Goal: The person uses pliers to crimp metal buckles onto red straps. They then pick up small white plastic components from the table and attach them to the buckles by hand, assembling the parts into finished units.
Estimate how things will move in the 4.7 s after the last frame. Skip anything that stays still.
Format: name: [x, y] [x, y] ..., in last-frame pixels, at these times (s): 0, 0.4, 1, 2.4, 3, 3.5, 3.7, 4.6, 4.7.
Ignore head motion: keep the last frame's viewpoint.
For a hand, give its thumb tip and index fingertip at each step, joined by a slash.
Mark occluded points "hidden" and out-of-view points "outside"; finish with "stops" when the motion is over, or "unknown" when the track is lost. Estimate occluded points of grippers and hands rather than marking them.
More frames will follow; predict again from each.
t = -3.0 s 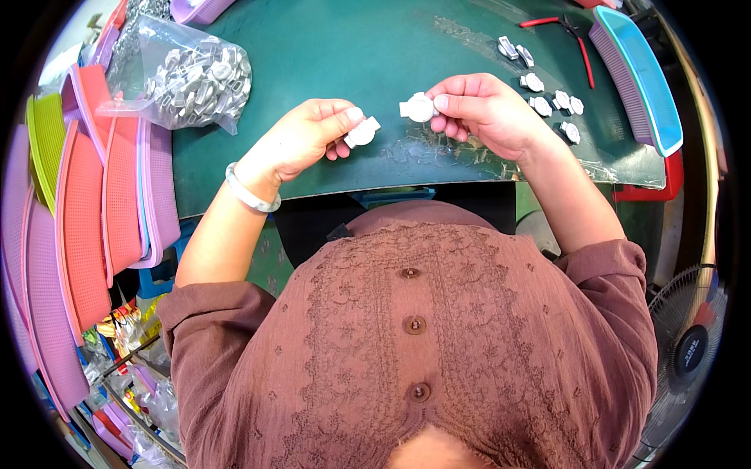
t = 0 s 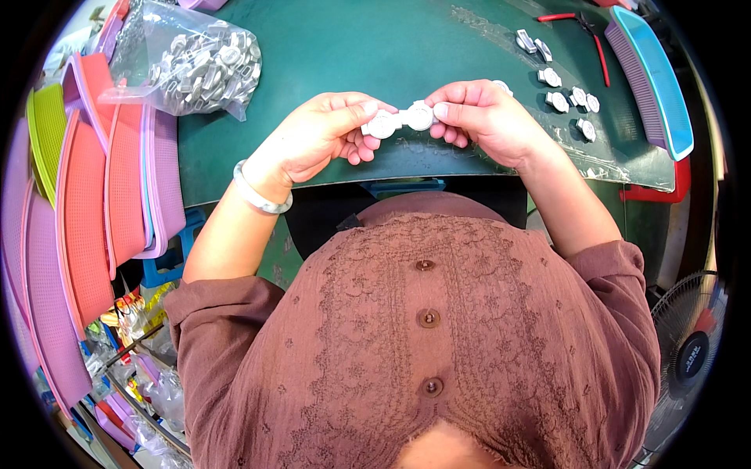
small white-silver buckle: [380, 124] [370, 123] [358, 117] hidden hidden [351, 121] stops
small white-silver buckle: [418, 116] [416, 115] [414, 109] [402, 98] [398, 95] [398, 96] [397, 95] [389, 93] [379, 94]
left hand: [374, 103]/[394, 117] [362, 103]/[382, 118] [350, 102]/[342, 99] [382, 98]/[393, 117] [383, 116]/[383, 91] [386, 120]/[381, 89] [383, 119]/[381, 88] [365, 85]/[382, 68] [353, 86]/[376, 72]
right hand: [434, 109]/[421, 111] [433, 107]/[420, 109] [432, 101]/[418, 103] [420, 86]/[406, 93] [427, 100]/[410, 59] [428, 99]/[413, 53] [432, 99]/[414, 62] [429, 102]/[426, 63] [490, 48]/[494, 19]

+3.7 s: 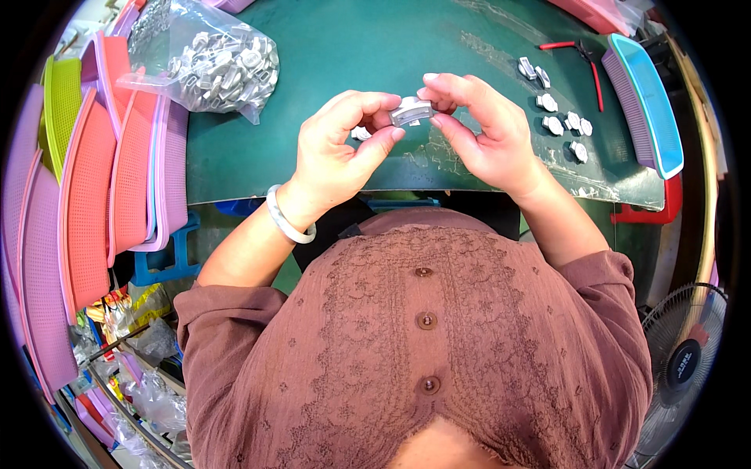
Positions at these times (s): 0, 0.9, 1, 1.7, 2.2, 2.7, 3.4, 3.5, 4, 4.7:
small white-silver buckle: [412, 111] [403, 109] [394, 109] [297, 123] [248, 167] [237, 218] [228, 308] [229, 308] [228, 303] [235, 311]
red-handled pliers: [580, 54] [580, 54] [580, 54] [560, 63] [579, 63] [548, 12] [212, 305] [215, 309] [220, 315] [226, 320]
left hand: [396, 133]/[397, 103] [383, 100]/[398, 86] [371, 99]/[393, 88] [271, 118]/[312, 101] [225, 167]/[261, 141] [221, 223]/[238, 197] [217, 315]/[230, 298] [217, 317]/[232, 300] [226, 309]/[235, 303] [231, 316]/[241, 307]
right hand: [442, 118]/[431, 82] [439, 120]/[440, 85] [496, 74]/[502, 48] [551, 47]/[578, 44] [570, 66]/[586, 48] [555, 21]/[546, 14] [245, 279]/[223, 270] [245, 285]/[225, 275] [252, 299]/[241, 289] [262, 309]/[251, 297]

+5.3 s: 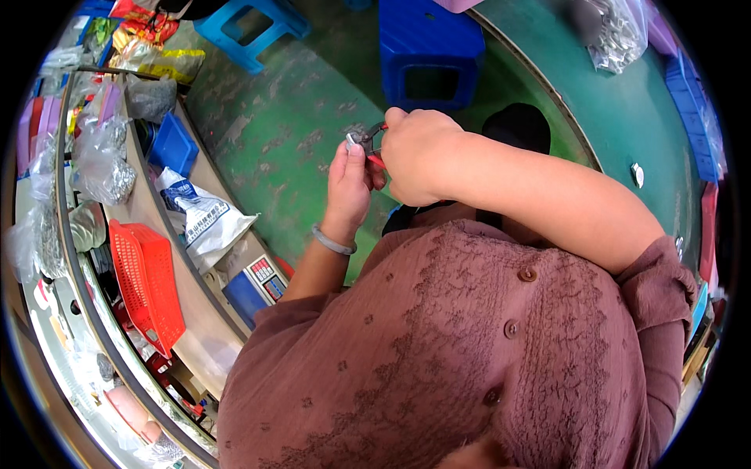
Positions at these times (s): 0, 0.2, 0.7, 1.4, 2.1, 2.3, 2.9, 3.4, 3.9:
small white-silver buckle: [354, 140] [356, 140] [359, 141] [344, 139] [351, 139] [347, 140] [341, 141] [345, 143] [329, 147]
red-handled pliers: [375, 141] [380, 144] [378, 140] [378, 136] [371, 137] [368, 140] [365, 142] [371, 139] [396, 124]
left hand: [353, 142]/[368, 144] [353, 141]/[368, 142] [354, 143]/[371, 145] [325, 143]/[357, 134] [347, 139]/[367, 138] [334, 139]/[357, 135] [339, 144]/[357, 141] [329, 143]/[352, 137] [309, 142]/[348, 153]
right hand: [410, 178]/[414, 157] [412, 181]/[416, 158] [421, 178]/[418, 148] [424, 176]/[423, 142] [422, 183]/[418, 156] [418, 187]/[414, 159] [416, 192]/[413, 163] [416, 178]/[417, 148] [447, 155]/[437, 125]

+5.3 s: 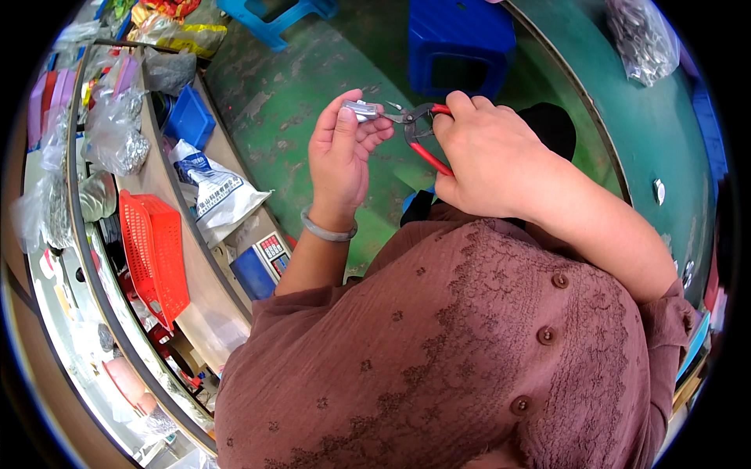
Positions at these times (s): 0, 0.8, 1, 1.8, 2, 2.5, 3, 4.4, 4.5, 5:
small white-silver buckle: [360, 111] [363, 115] [359, 118] [349, 121] [351, 121] [348, 123] [349, 126] stops
red-handled pliers: [421, 123] [415, 129] [413, 133] [401, 134] [404, 135] [405, 135] [406, 136] [406, 135] [406, 136] [404, 143]
left hand: [343, 110]/[358, 92] [349, 114]/[360, 97] [348, 119]/[357, 100] [336, 121]/[349, 104] [337, 122]/[347, 104] [339, 125]/[346, 105] [343, 128]/[346, 107] [337, 129]/[340, 106] [337, 130]/[340, 107] [338, 132]/[345, 111]
right hand: [453, 168]/[459, 137] [449, 173]/[456, 139] [442, 182]/[453, 147] [430, 177]/[432, 142] [435, 177]/[435, 137] [441, 176]/[441, 140] [445, 167]/[442, 136] [442, 173]/[443, 140] [443, 174]/[443, 141] [440, 183]/[441, 147]

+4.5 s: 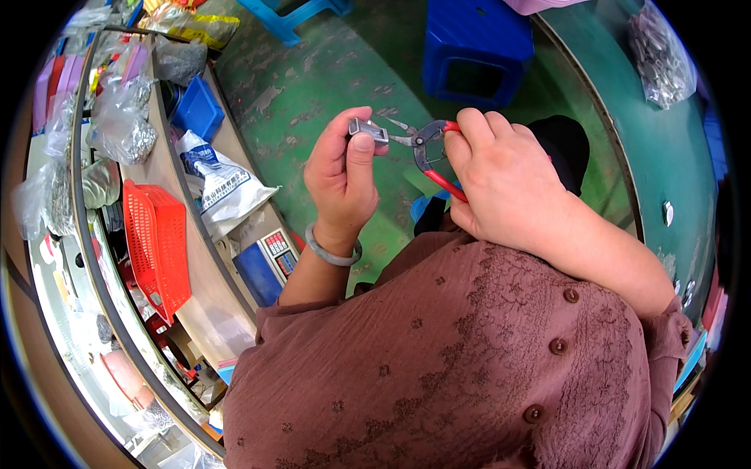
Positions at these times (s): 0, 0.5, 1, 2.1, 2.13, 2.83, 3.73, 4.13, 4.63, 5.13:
small white-silver buckle: [368, 131] [370, 133] [364, 130] [367, 135] [367, 136] [366, 133] [349, 121] [368, 124] [397, 128] [390, 121]
red-handled pliers: [431, 144] [428, 151] [423, 146] [426, 149] [426, 152] [427, 149] [441, 131] [423, 133] [427, 135] [425, 128]
left hand: [363, 134]/[366, 110] [363, 136]/[369, 114] [353, 136]/[360, 111] [360, 137]/[367, 115] [360, 137]/[368, 115] [358, 134]/[364, 112] [344, 127]/[338, 97] [363, 130]/[361, 105] [398, 134]/[401, 112] [385, 125]/[390, 104]
right hand: [465, 185]/[468, 153] [461, 195]/[465, 158] [460, 193]/[459, 151] [461, 194]/[462, 156] [461, 195]/[462, 156] [461, 196]/[459, 153] [478, 185]/[473, 134] [464, 183]/[465, 144] [461, 185]/[468, 161] [462, 178]/[464, 161]

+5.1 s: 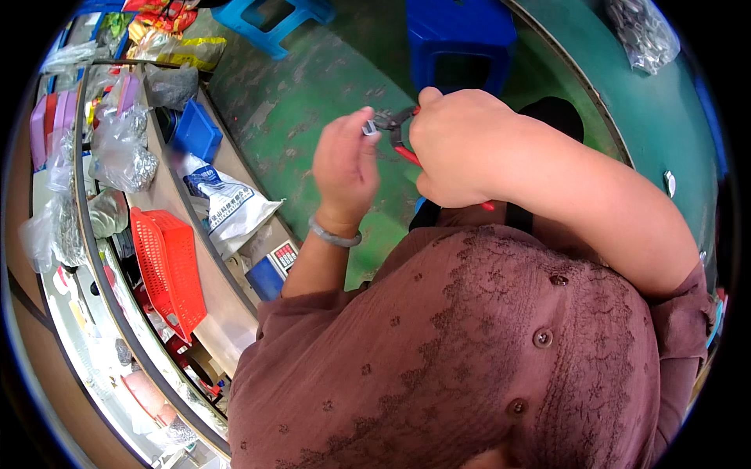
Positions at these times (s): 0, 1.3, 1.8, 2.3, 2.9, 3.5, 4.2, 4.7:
small white-silver buckle: [371, 127] [361, 111] [377, 116] [403, 107] [612, 120] [671, 161] [679, 179] [681, 194]
red-handled pliers: [405, 129] [481, 127] [681, 149] [692, 228] [691, 271] [697, 282] [699, 285] [710, 290]
left hand: [367, 131]/[368, 110] [348, 116]/[350, 92] [382, 128]/[365, 98] [400, 120]/[387, 85] [605, 100]/[617, 107] [674, 145]/[673, 150] [684, 162]/[680, 170] [688, 181]/[684, 188]
right hand: [447, 175]/[449, 157] [515, 178]/[508, 138] [684, 194]/[684, 144] [705, 258]/[707, 249] [690, 272]/[694, 273] [690, 294]/[697, 278] [690, 298]/[701, 283] [693, 268]/[703, 250]

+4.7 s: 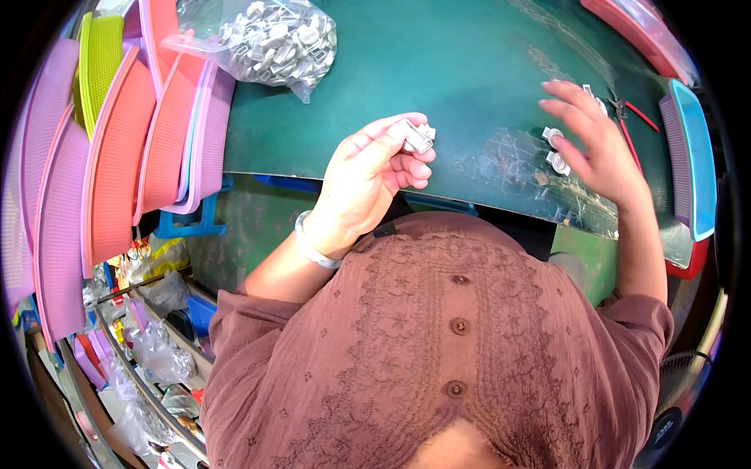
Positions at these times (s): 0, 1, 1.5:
left hand: [396, 124]/[423, 120] [395, 118]/[430, 134] [385, 108]/[417, 115]
right hand: [564, 137]/[551, 106] [442, 136]/[432, 138] [442, 150]/[423, 125]

